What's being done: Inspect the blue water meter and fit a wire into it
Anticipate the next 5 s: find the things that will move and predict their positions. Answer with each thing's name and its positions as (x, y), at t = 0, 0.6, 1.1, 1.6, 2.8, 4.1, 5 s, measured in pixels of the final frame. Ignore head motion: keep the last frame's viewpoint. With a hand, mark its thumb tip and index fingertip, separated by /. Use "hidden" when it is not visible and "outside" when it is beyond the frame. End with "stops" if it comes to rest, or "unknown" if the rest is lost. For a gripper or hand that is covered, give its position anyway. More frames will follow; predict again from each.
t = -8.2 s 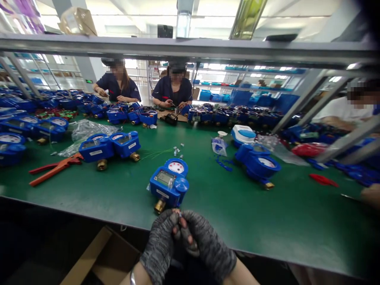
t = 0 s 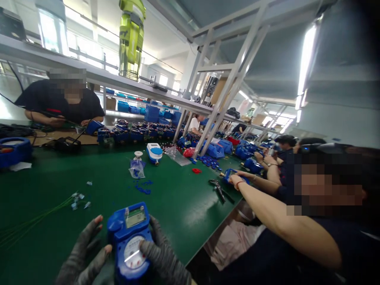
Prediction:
blue water meter with brass fittings: (131, 241) (97, 250) (103, 247) (104, 254) (109, 251) (95, 254) (97, 245)
right hand: (146, 245)/(146, 215) (157, 191)/(155, 187) (152, 190)/(151, 189) (147, 195)/(147, 196) (131, 240)/(128, 241) (86, 261)/(82, 264) outside/(71, 275)

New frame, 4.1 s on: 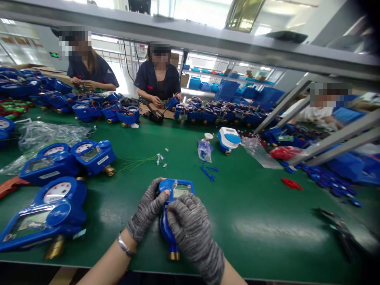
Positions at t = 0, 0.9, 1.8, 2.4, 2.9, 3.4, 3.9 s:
left hand: (168, 191)/(166, 180) (170, 190)/(164, 180) (179, 209)/(163, 188) (174, 205)/(162, 186) (176, 232)/(163, 197) stops
right hand: (170, 211)/(167, 211) (159, 218)/(159, 211) (197, 165)/(197, 164) (199, 177)/(199, 178) (200, 180)/(199, 180) (201, 184)/(199, 184) (202, 203)/(199, 201)

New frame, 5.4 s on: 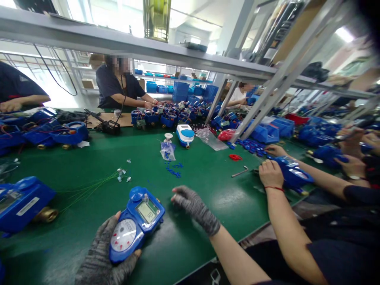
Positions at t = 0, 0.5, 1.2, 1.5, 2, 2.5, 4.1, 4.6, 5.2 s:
blue water meter with brass fittings: (135, 225) (133, 218) (134, 220) (135, 222) (134, 230) (135, 230) (141, 217) (146, 206) (143, 210)
left hand: (133, 243)/(117, 215) (124, 234)/(119, 206) (121, 220)/(120, 202) (118, 209)/(122, 199) (120, 207)/(125, 199) (120, 207)/(125, 199) (127, 209)/(122, 196) (122, 194)/(121, 188) (129, 181)/(128, 177)
right hand: (173, 196)/(173, 193) (181, 163)/(183, 160) (184, 180)/(183, 181) (184, 181)/(183, 181) (179, 187)/(178, 186) (162, 214)/(160, 213) (163, 206)/(158, 202) (165, 190)/(160, 187) (176, 188)/(174, 190)

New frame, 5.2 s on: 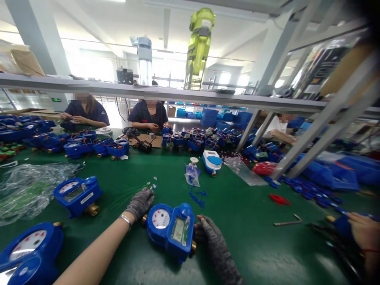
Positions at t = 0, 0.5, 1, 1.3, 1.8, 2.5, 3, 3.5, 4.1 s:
green wire with clear seal: (148, 187) (149, 188) (155, 242) (160, 279) (164, 271) (148, 282) (121, 252) (117, 247) (123, 248)
green wire with clear seal: hidden hidden (159, 237) (168, 272) (173, 266) outside outside hidden hidden
left hand: (153, 198)/(153, 194) (153, 191)/(151, 189) (154, 249)/(152, 236) (162, 279)/(163, 264) (168, 284)/(168, 253) (153, 278)/(160, 270) (122, 248)/(122, 235) (113, 249)/(116, 234) (123, 245)/(125, 233)
right hand: (199, 216)/(196, 220) (206, 233)/(205, 228) (168, 243)/(161, 232) (168, 250)/(162, 241) (178, 241)/(178, 231) outside (211, 280)/outside outside (203, 283)/outside

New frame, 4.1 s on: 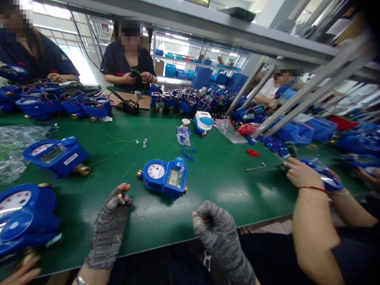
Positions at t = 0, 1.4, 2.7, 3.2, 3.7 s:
green wire with clear seal: (123, 196) (132, 199) hidden hidden (176, 219)
left hand: (123, 195)/(123, 186) (133, 198)/(134, 192) unknown
right hand: (196, 210)/(200, 221) (194, 213)/(198, 224) (181, 206)/(182, 204) unknown

